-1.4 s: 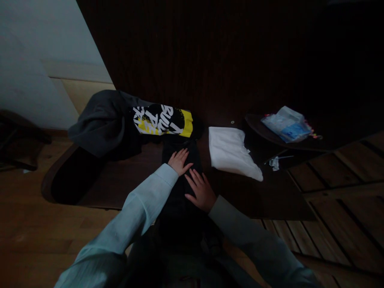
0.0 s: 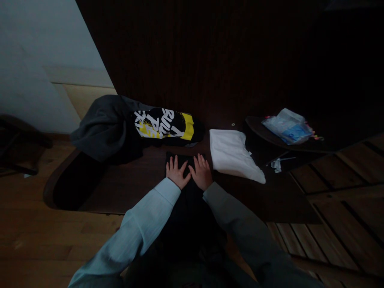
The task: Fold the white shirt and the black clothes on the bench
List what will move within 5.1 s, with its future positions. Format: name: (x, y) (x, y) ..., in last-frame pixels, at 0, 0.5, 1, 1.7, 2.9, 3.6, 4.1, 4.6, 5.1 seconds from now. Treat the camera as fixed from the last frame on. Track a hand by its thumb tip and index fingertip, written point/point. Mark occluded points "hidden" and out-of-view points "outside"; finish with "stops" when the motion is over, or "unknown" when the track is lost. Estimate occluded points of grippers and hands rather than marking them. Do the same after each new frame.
black garment with white Nike logo: (190, 208) (188, 209) (186, 209) (187, 208) (192, 176) (191, 178) (191, 180) (192, 177) (192, 176)
left hand: (189, 174)/(187, 162) (178, 167)/(180, 157) (177, 166)/(174, 152) (179, 171)/(179, 163) (181, 132)/(181, 130) (173, 171)/(166, 167) (167, 189)/(163, 177) (166, 210)/(168, 196) (178, 212)/(184, 205)
right hand: (190, 166)/(194, 158) (182, 177)/(180, 165) (182, 177)/(180, 166) (189, 170)/(189, 161) (209, 131)/(206, 128) (200, 156)/(197, 147) (194, 172)/(189, 167) (197, 174)/(191, 166) (194, 167)/(184, 163)

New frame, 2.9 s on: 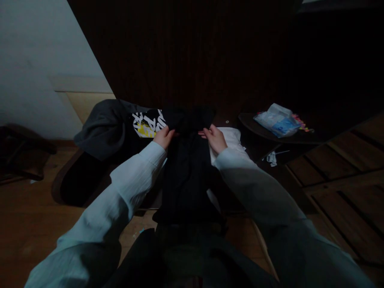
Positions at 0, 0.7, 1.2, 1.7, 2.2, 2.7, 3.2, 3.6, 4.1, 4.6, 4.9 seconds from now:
left hand: (175, 130)/(176, 128) (171, 167)/(164, 164) (165, 184)/(161, 174) (164, 203)/(166, 190) (175, 203)/(180, 197) (165, 186)/(172, 178) (170, 202)/(172, 184) (165, 214)/(168, 203) (161, 215)/(162, 211) (154, 212)/(151, 214) (158, 212)/(161, 202)
right hand: (202, 128)/(199, 125) (196, 153)/(193, 144) (190, 168)/(185, 163) (193, 169)/(187, 162) (190, 163)/(181, 160) (190, 174)/(181, 172) unknown

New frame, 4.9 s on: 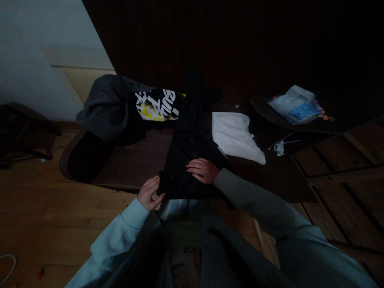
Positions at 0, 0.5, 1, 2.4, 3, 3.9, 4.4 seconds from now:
left hand: (162, 192)/(165, 183) (165, 196)/(169, 191) (161, 199)/(165, 196) (162, 215)/(156, 222) (170, 174)/(169, 170) (159, 166)/(158, 170) (165, 164)/(163, 165)
right hand: (193, 175)/(186, 172) (188, 185)/(185, 181) (200, 187)/(195, 188) (195, 187)/(190, 179) (195, 150)/(193, 146) (195, 151)/(193, 145) (201, 150)/(200, 141)

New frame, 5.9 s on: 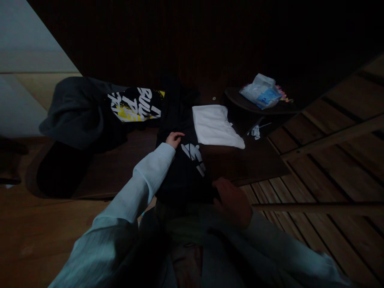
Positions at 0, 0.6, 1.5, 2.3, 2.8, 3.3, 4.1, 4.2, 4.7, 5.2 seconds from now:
left hand: (179, 139)/(183, 135) (177, 139)/(178, 132) (169, 157)/(170, 150) (165, 154)/(163, 156) (157, 172)/(154, 165) (155, 167)/(155, 170) (169, 188)/(169, 184) (168, 187)/(167, 187) (171, 176)/(173, 172) (178, 154)/(179, 147)
right hand: (214, 200)/(209, 192) (193, 153)/(198, 153) (200, 155)/(201, 148) (184, 157)/(183, 143) (183, 160)/(183, 144) unknown

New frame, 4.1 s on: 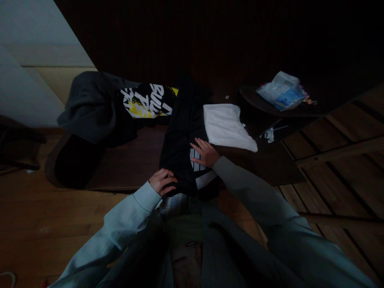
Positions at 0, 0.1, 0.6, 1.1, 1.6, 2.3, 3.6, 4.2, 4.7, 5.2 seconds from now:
left hand: (176, 187)/(176, 183) (175, 186)/(174, 185) (179, 175)/(181, 171) (186, 153)/(188, 146) (186, 140)/(184, 130) (185, 135)/(183, 125) (186, 141)/(186, 134) (183, 140)/(186, 136) (188, 145)/(188, 139) (174, 146)/(175, 136)
right hand: (191, 160)/(191, 145) (191, 160)/(191, 144) (191, 160)/(191, 144) (188, 141)/(192, 142) (187, 128)/(189, 126) (197, 178)/(194, 177) (215, 185)/(208, 172) (211, 186)/(206, 176) (197, 158)/(197, 146) (198, 159)/(197, 147)

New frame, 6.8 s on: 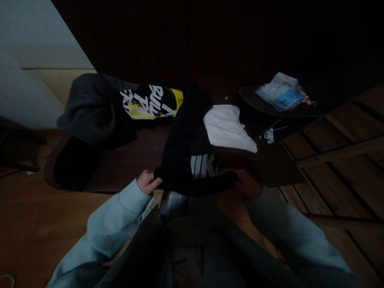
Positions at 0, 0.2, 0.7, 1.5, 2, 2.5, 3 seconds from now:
black garment with white Nike logo: (189, 152) (188, 142) (188, 140) (188, 145) (188, 156) (190, 157) (189, 163)
left hand: (162, 177)/(159, 185) (167, 146)/(166, 147) (165, 147)/(159, 138) (163, 173)/(159, 165) (164, 167)/(157, 151) (169, 158)/(168, 145) (172, 161)/(175, 153)
right hand: (227, 179)/(215, 177) (210, 151)/(210, 149) (211, 144)/(213, 142) (212, 171)/(218, 178) (215, 165)/(217, 154) (216, 161)/(214, 151) (195, 127)/(195, 115)

